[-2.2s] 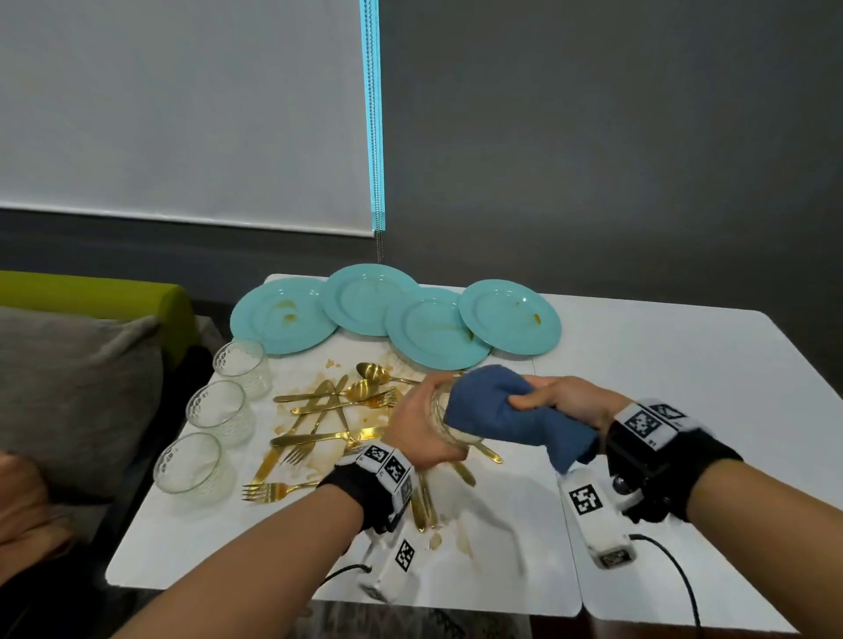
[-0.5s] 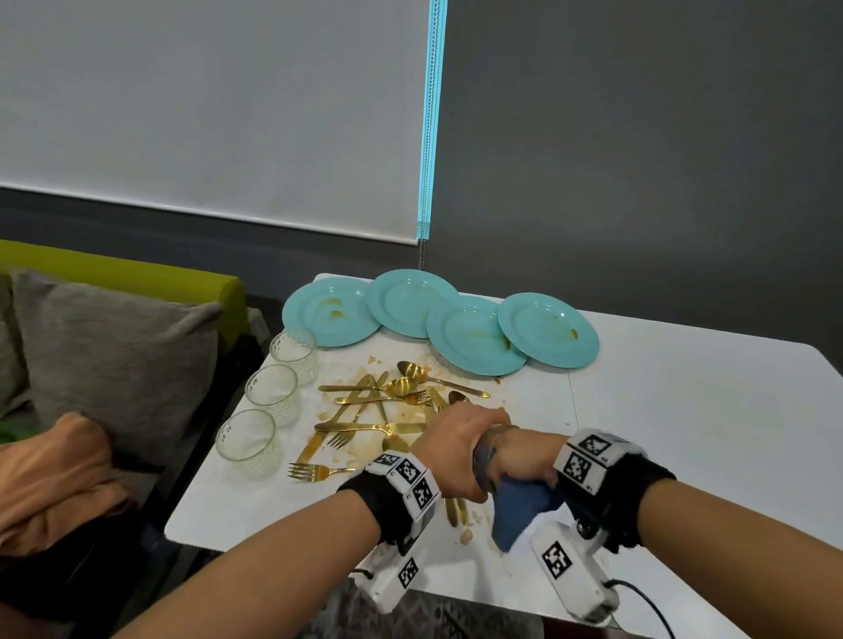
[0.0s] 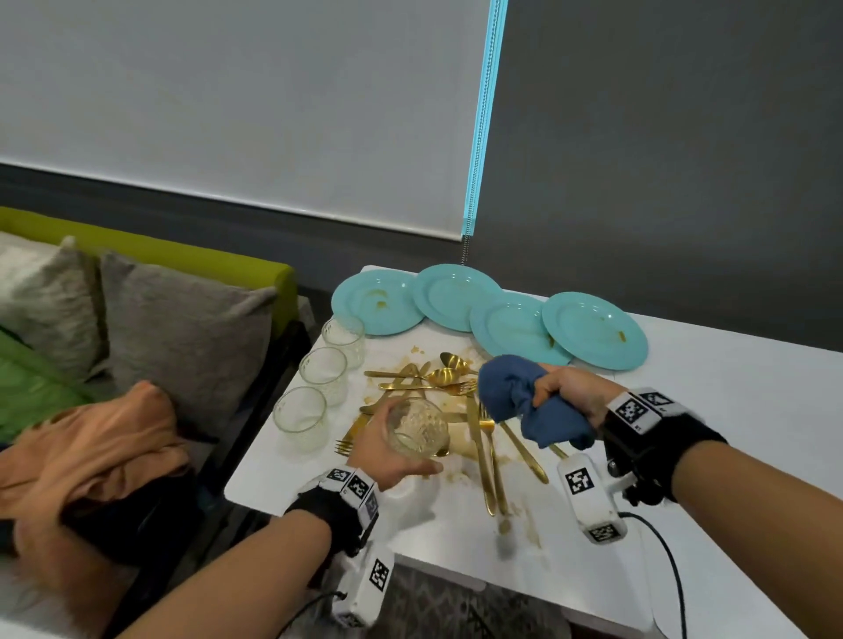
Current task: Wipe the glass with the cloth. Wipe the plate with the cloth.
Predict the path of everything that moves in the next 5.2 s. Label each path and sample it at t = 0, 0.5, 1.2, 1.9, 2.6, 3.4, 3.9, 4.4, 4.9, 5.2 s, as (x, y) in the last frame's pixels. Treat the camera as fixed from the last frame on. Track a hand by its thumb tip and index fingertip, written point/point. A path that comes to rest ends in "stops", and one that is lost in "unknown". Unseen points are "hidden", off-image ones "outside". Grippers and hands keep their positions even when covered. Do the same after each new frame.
clear drinking glass: (416, 430) (327, 466) (336, 457) (325, 448) stops
blue cloth: (527, 399) (500, 412) (502, 412) (552, 389) (674, 366) (725, 352) (654, 372) (727, 390) (727, 349) (762, 339)
turquoise plate: (594, 331) (594, 331) (594, 331) (594, 331) (603, 319) (613, 316) (621, 357) (674, 351) (717, 369) (729, 375)
left hand: (441, 468)/(408, 399) (355, 501)/(314, 449) (367, 489)/(301, 455) (461, 373)/(412, 339) (573, 335)/(542, 335) (573, 312)/(571, 312) (556, 295)/(558, 305) (617, 279)/(613, 293) (665, 290)/(643, 309) (682, 293)/(668, 314)
right hand: (535, 402)/(521, 395) (510, 411)/(504, 404) (509, 409)/(503, 407) (529, 373)/(531, 372) (665, 346)/(659, 346) (715, 334)/(720, 327) (635, 383)/(634, 381) (732, 397)/(710, 376) (721, 373)/(707, 359) (746, 356)/(739, 345)

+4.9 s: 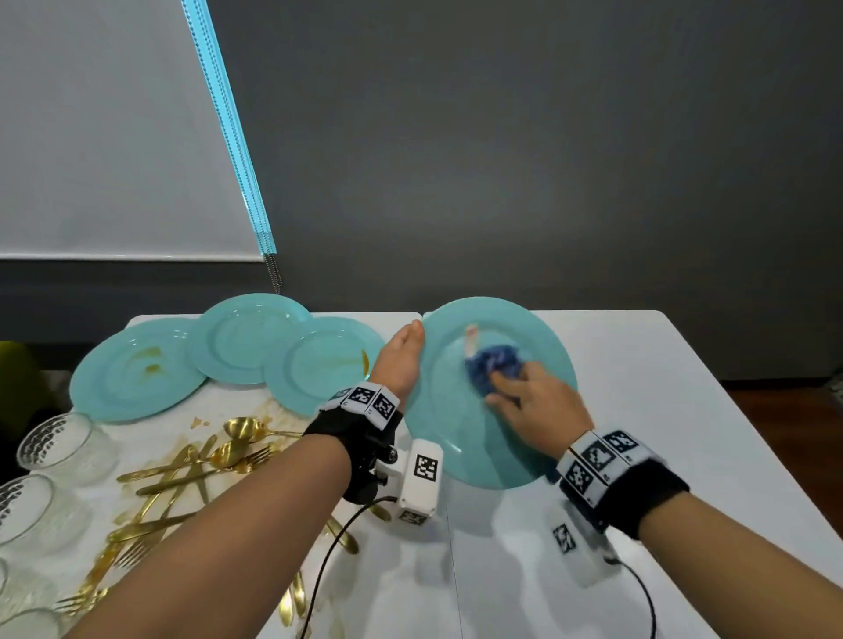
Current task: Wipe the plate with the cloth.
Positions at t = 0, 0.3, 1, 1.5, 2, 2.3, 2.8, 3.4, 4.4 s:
blue cloth: (494, 368) (524, 349) (485, 467) (488, 473) (546, 389) (517, 394) (496, 479) (544, 462) (530, 455)
turquoise plate: (487, 393) (495, 400) (482, 417) (486, 421) (493, 446) (483, 454) (471, 435) (478, 484) (489, 526)
left hand: (423, 318)/(427, 328) (439, 320)/(446, 333) (426, 344)/(440, 357) (436, 340)/(448, 359) (441, 364)/(457, 386) (433, 373)/(449, 392) (408, 356)/(417, 366) (422, 400)/(423, 412) (446, 487)/(420, 478)
right hand: (489, 398)/(482, 379) (510, 372)/(509, 356) (495, 489)/(481, 484) (500, 492)/(480, 484) (537, 390)/(537, 354) (511, 394)/(506, 359) (505, 490)/(484, 483) (546, 482)/(535, 460) (518, 438)/(516, 411)

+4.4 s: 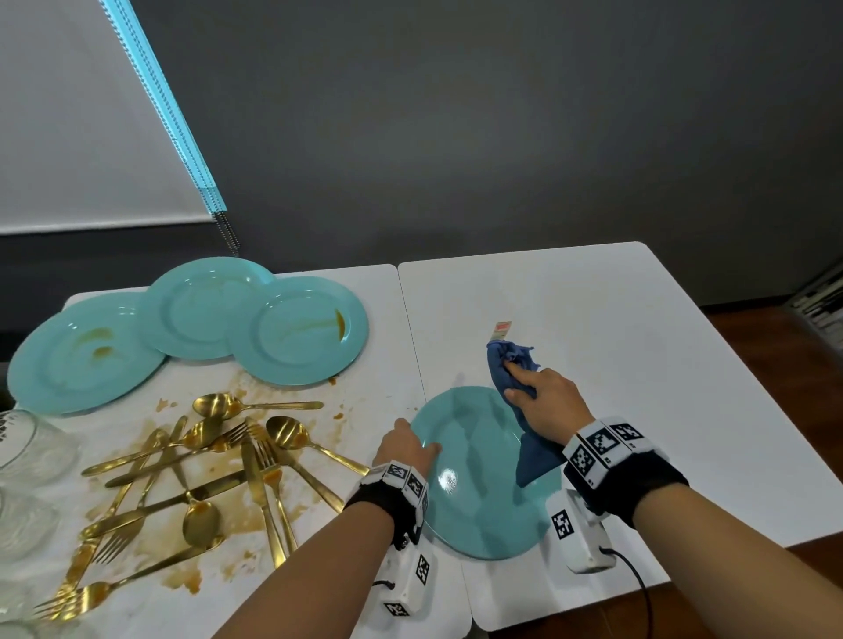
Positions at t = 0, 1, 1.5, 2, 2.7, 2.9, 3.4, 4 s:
blue cloth: (520, 402) (472, 366) (471, 366) (486, 327) (511, 334) (450, 337) (422, 368) (428, 354)
turquoise plate: (299, 331) (291, 324) (302, 308) (363, 322) (437, 381) (465, 385) (469, 380) (447, 390)
left hand: (436, 442)/(409, 435) (271, 384)/(274, 378) (287, 331)/(284, 332) (295, 315)/(304, 307) (361, 311)/(375, 332) (392, 311)/(404, 333) (391, 307)/(399, 328) (372, 313)/(387, 334)
right hand: (507, 387)/(503, 358) (456, 348)/(456, 324) (456, 349)/(457, 321) (466, 337)/(481, 291) (521, 351)/(508, 345) (445, 386)/(428, 362) (429, 407)/(403, 368) (433, 376)/(410, 335)

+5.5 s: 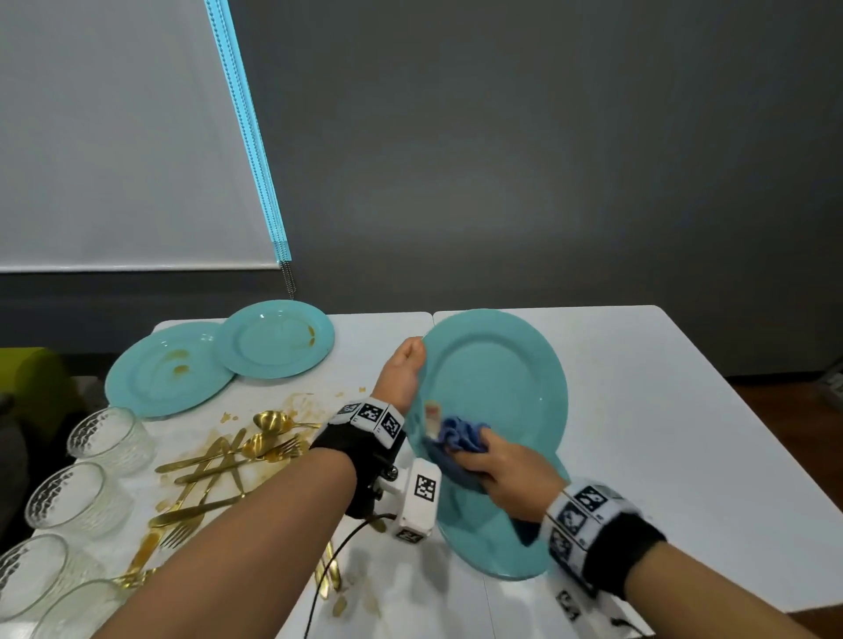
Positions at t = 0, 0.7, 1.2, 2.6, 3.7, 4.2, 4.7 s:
blue cloth: (458, 448) (530, 429) (487, 482) (532, 424) (456, 402) (465, 375) (491, 398)
turquoise plate: (487, 398) (473, 419) (490, 439) (506, 503) (504, 532) stops
turquoise plate: (274, 339) (274, 339) (274, 339) (274, 339) (273, 336) (347, 334) (473, 393)
left hand: (419, 341)/(430, 360) (423, 360)/(434, 375) (431, 381)/(443, 393) (462, 452)/(442, 435) (281, 373)/(268, 364) (306, 342)/(303, 333) (399, 353)/(410, 364)
right hand: (473, 466)/(440, 447) (545, 452)/(513, 425) (497, 502)/(472, 489) (523, 419)/(508, 391) (442, 396)/(438, 377) (445, 364)/(459, 330) (482, 422)/(478, 390)

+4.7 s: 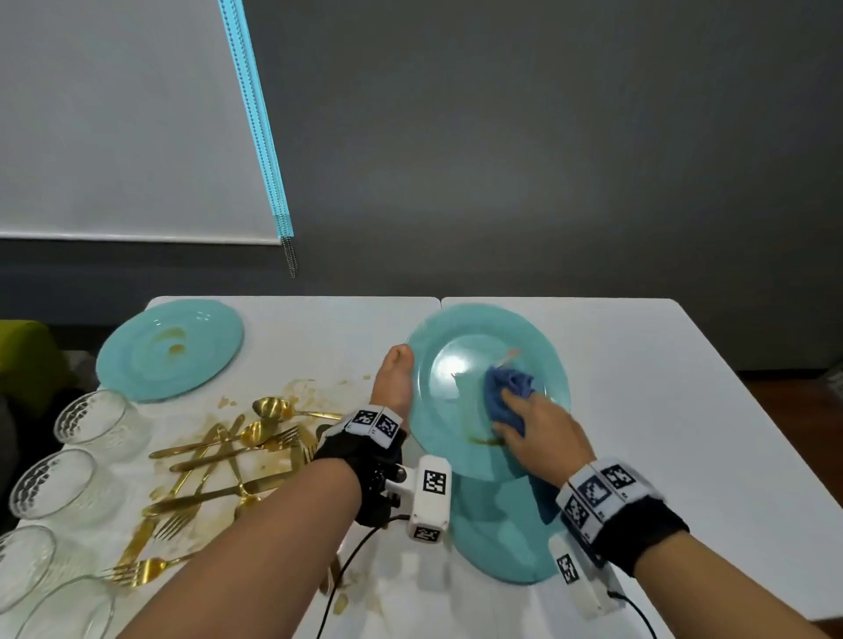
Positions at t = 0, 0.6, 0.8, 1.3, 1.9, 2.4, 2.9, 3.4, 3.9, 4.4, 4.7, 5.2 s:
blue cloth: (507, 398) (527, 462) (552, 367) (548, 378) (550, 373) (549, 357) (475, 379) (464, 425) (561, 377) (532, 437) (501, 362) (571, 379)
turquoise plate: (487, 391) (510, 410) (527, 426) (513, 430) (511, 429) (511, 434) (517, 433) (513, 422) (503, 421) (494, 413) (534, 419) (511, 410)
left hand: (411, 345)/(423, 359) (446, 337)/(454, 359) (463, 345)/(471, 368) (454, 349)/(463, 368) (450, 351)/(458, 367) (458, 353)/(469, 364) (449, 338)/(474, 349) (449, 322)/(466, 361) (448, 334)/(451, 346) (436, 334)/(449, 343) (475, 332)/(480, 351) (451, 326)/(453, 338)
right hand: (497, 423)/(493, 388) (544, 476)/(512, 462) (551, 389)/(534, 361) (550, 399)/(529, 373) (538, 391)/(531, 353) (540, 373)/(539, 329) (469, 390)/(451, 352) (451, 429)/(430, 400) (557, 386)/(542, 353) (546, 446)/(515, 434) (492, 387)/(481, 347) (576, 401)/(553, 368)

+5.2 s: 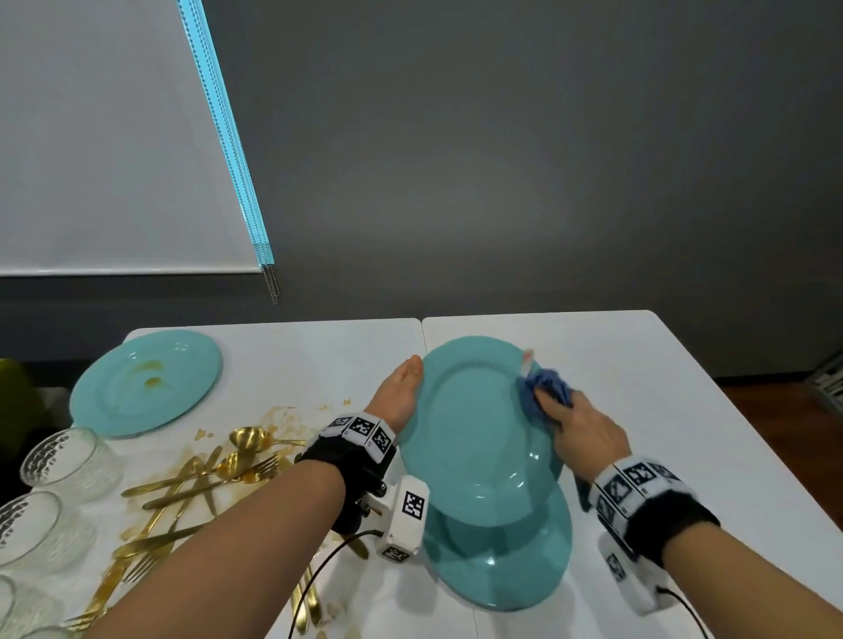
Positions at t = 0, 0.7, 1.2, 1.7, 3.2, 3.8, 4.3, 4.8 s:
blue cloth: (544, 395) (534, 410) (508, 469) (446, 447) (517, 415) (437, 401) (409, 394) (414, 404)
turquoise plate: (479, 431) (477, 440) (477, 435) (498, 444) (497, 522) stops
left hand: (420, 348)/(428, 359) (418, 362)/(427, 366) (418, 356)/(431, 365) (436, 367)/(444, 387) (444, 479)/(424, 458) (232, 396)/(216, 394) (205, 414)/(195, 418) (183, 401)/(178, 407)
right hand: (550, 418)/(527, 385) (542, 426)/(518, 403) (530, 483)/(491, 464) (441, 474)/(421, 439) (502, 405)/(490, 370) (426, 392)/(415, 369) (400, 382)/(392, 364) (401, 392)/(399, 371)

